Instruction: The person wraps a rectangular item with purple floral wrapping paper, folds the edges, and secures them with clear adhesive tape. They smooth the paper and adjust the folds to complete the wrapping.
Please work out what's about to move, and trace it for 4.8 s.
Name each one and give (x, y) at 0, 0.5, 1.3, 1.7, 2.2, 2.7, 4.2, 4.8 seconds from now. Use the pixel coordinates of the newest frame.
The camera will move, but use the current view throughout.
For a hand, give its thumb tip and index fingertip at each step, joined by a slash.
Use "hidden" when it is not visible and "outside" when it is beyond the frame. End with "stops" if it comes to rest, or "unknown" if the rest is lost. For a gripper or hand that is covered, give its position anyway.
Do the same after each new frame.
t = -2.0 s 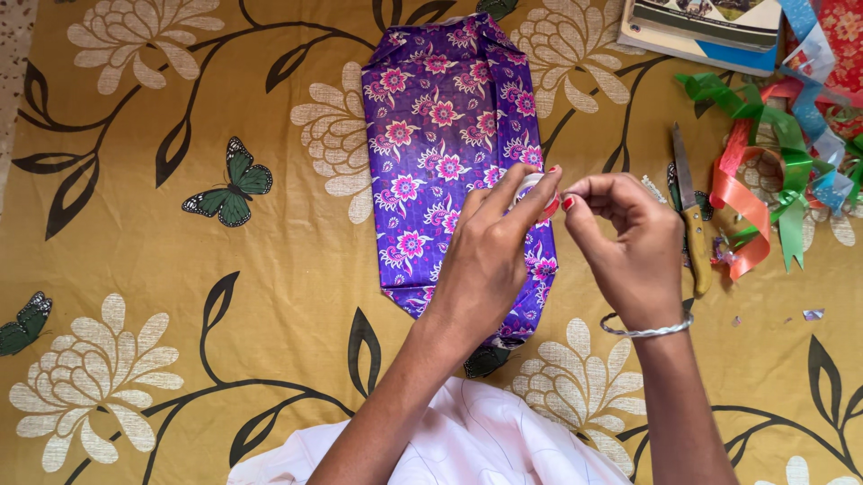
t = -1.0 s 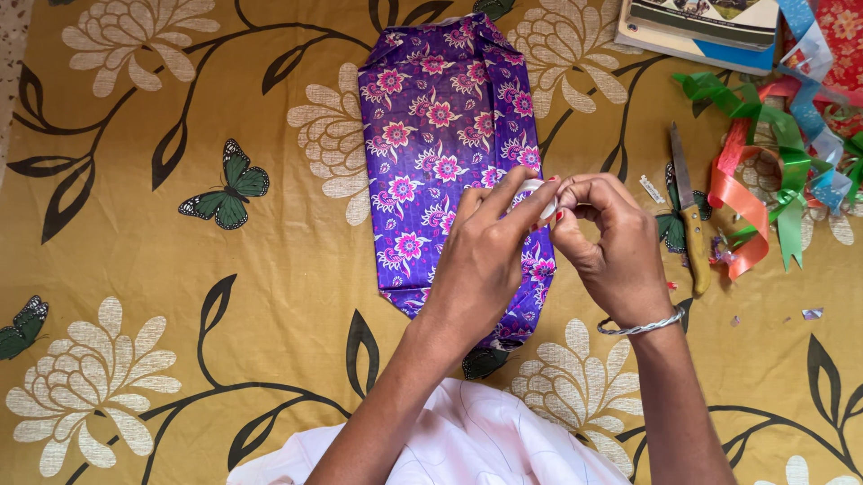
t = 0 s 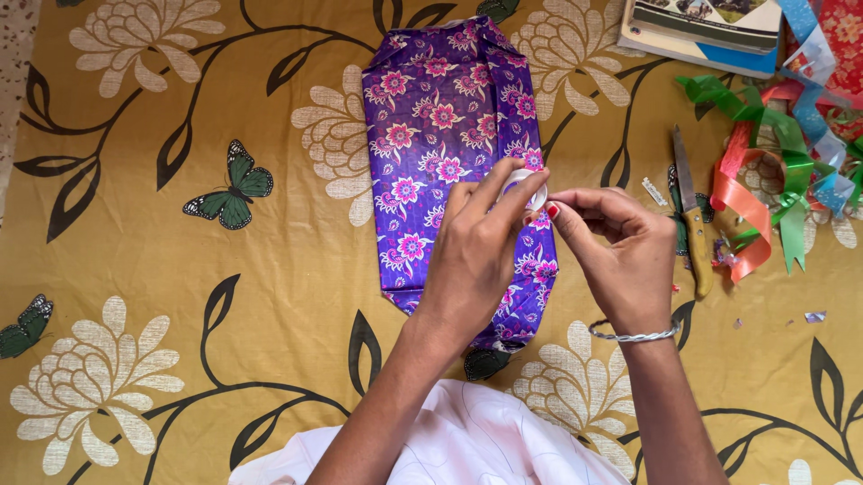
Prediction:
small red and white tape roll: (526, 191) (530, 197) (505, 180) (513, 182) (524, 191) (523, 193) (524, 208) (507, 229)
left hand: (522, 218)/(542, 172) (535, 223)/(535, 183) (512, 199)/(507, 187) (522, 205)/(519, 187) (528, 204)/(525, 198) (518, 197)/(521, 196) (498, 197)/(517, 206) (516, 229)/(523, 210)
right hand: (556, 210)/(557, 197) (560, 207)/(560, 201) (549, 204)/(550, 182) (549, 202)/(548, 190) (552, 199)/(564, 194) (581, 189)/(553, 187) (577, 206)/(564, 204) (551, 224)/(544, 215)

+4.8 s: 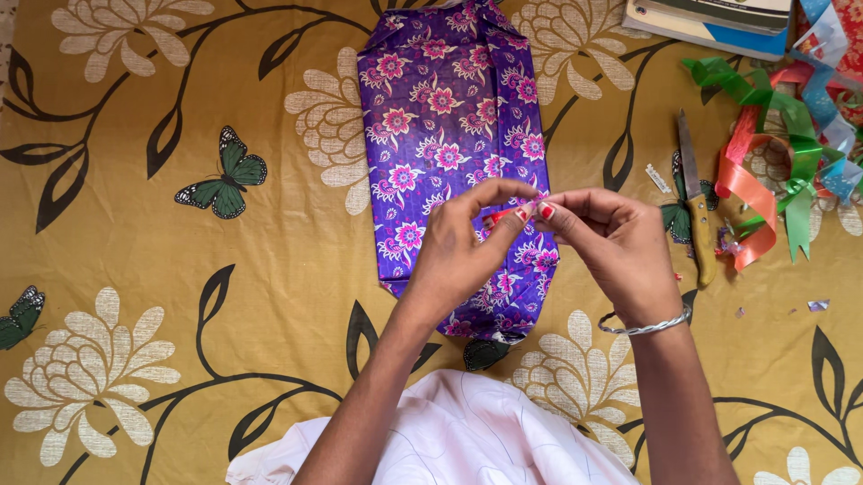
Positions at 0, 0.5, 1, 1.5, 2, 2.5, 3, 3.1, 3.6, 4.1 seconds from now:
small red and white tape roll: (507, 218) (521, 259) (515, 248) (507, 244) (512, 242) (513, 240) (507, 249) (507, 246) (499, 250) (501, 254)
small metal razor blade: (657, 178) (657, 178) (657, 178) (643, 176) (576, 189) (512, 217) (491, 208) (494, 206) (437, 232) (418, 221)
left hand: (517, 219)/(524, 200) (530, 247)/(525, 238) (514, 234)/(512, 226) (504, 225)/(511, 220) (503, 225)/(511, 219) (508, 225)/(508, 225) (496, 219)/(502, 220) (493, 214)/(499, 217) (487, 222)/(488, 223) (493, 220)/(496, 221)
right hand: (552, 213)/(545, 205) (556, 235)/(553, 217) (660, 191)/(663, 183) (654, 194)/(661, 196) (583, 215)/(585, 205) (552, 239)/(554, 229) (563, 247)/(572, 220) (566, 247)/(567, 227) (537, 257)/(535, 238) (540, 246)/(536, 232)

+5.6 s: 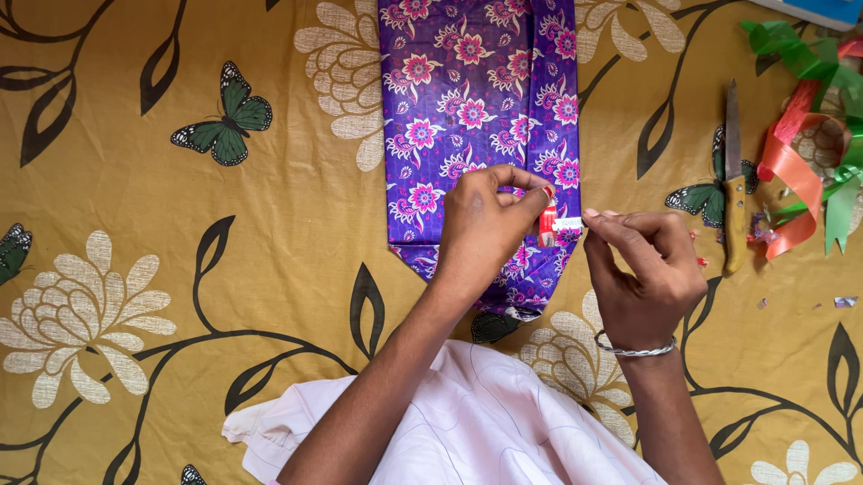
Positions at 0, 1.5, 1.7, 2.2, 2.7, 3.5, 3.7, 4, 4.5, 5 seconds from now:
small red and white tape roll: (547, 225) (548, 228) (549, 229) (552, 236) (550, 233) (554, 227) (562, 227) stops
small metal razor blade: (569, 224) (568, 225) (567, 225) (568, 222) (568, 226) (571, 214) (569, 212) (569, 210) stops
right hand: (592, 224)/(596, 217) (590, 228)/(594, 224) (592, 227)/(594, 218) (593, 225)/(595, 218) (593, 226)/(594, 223) (597, 213)/(599, 213) (595, 211)/(595, 208) (595, 211)/(597, 205) (593, 213)/(594, 204) (586, 213)/(586, 194)

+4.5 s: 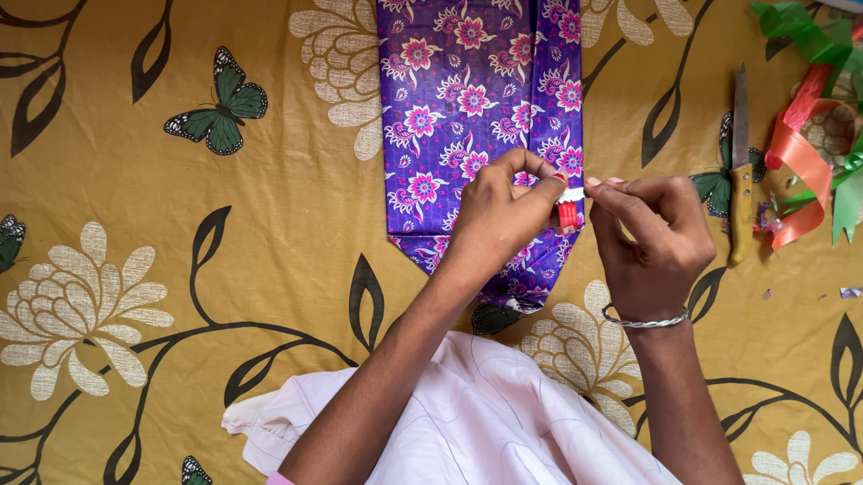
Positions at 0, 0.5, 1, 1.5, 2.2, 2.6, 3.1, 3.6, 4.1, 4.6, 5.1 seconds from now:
small red and white tape roll: (568, 213) (570, 214) (573, 215) (577, 208) (657, 181) stops
small metal razor blade: (572, 194) (574, 188) (618, 177) (663, 176) hidden hidden hidden hidden hidden hidden hidden
piece of clear adhesive tape: hidden hidden (568, 169) (586, 160) (559, 186) (566, 187) (590, 192) (579, 236) hidden hidden hidden
left hand: (558, 179)/(549, 180) (561, 182)/(553, 178) (565, 173)/(558, 171) (582, 166)/(555, 170) (558, 188)/(543, 178) (560, 188)/(557, 182) (517, 174)/(512, 164) (490, 237)/(488, 228) (492, 243)/(492, 231) (507, 263)/(489, 241) (490, 258)/(498, 245)
right hand: (596, 197)/(597, 188) (589, 197)/(590, 177) (643, 185)/(644, 175) (625, 202)/(623, 189) (616, 200)/(619, 186) (577, 204)/(574, 184) (601, 194)/(593, 189) (585, 242)/(588, 239) (574, 246)/(574, 244) (569, 248)/(567, 242) (553, 247)/(549, 241)

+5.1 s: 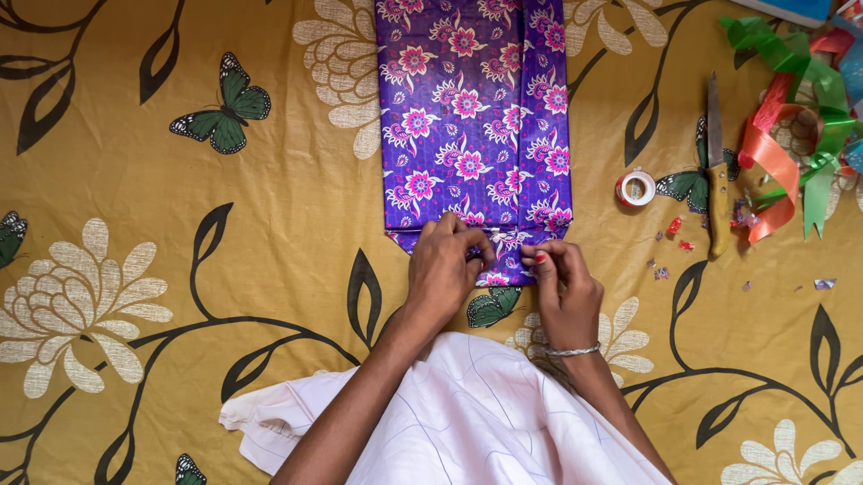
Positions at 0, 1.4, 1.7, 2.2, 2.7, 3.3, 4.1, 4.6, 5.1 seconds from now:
package in purple floral wrapping paper: (475, 120) (478, 102) (473, 122) (472, 118) (476, 115) (477, 108) stops
piece of clear adhesive tape: hidden hidden hidden hidden (541, 128) (548, 124) (561, 119) hidden hidden
left hand: (481, 265)/(489, 252) (486, 272)/(499, 231) (483, 292)/(492, 227) (485, 287)/(494, 225) (489, 279)/(488, 242) (489, 236)/(489, 225) (487, 197)/(473, 190) (488, 187)/(478, 187) (505, 135)/(547, 104)
right hand: (541, 253)/(537, 248) (562, 130)/(562, 133) (569, 125)/(569, 130) (535, 127)/(536, 128) (541, 132)/(538, 132) (551, 127)/(546, 129) (566, 121)/(560, 125) (519, 138)/(522, 133) (523, 141)/(526, 134)

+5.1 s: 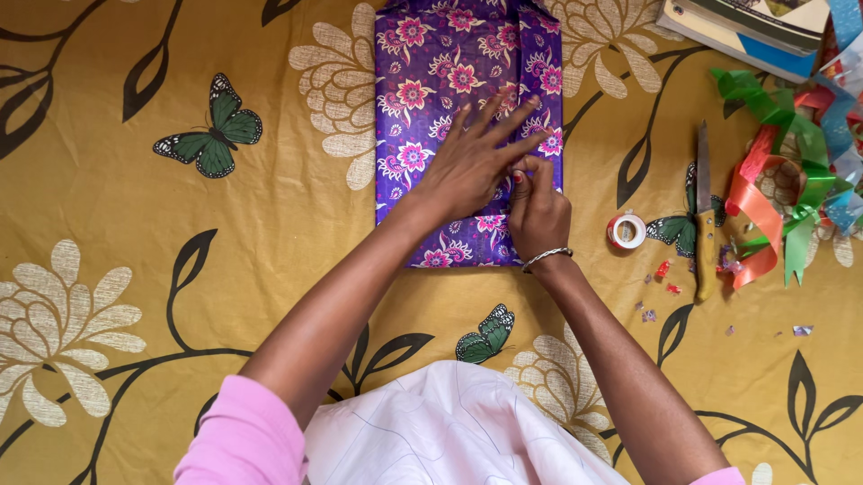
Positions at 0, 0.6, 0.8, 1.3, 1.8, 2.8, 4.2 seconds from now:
piece of clear adhesive tape: hidden hidden hidden (527, 161) (501, 208) (488, 210) (484, 211)
left hand: (502, 163)/(545, 135) (519, 169)/(533, 154) (516, 172)/(532, 160) (487, 229)/(531, 160) (480, 221)/(528, 161) (474, 212)/(529, 161) (474, 210)/(529, 159)
right hand: (520, 171)/(524, 164) (529, 166)/(533, 161) (528, 169)/(530, 158) (534, 164)/(536, 158) (512, 205)/(513, 200) (495, 213)/(497, 206) (495, 217)/(493, 205)

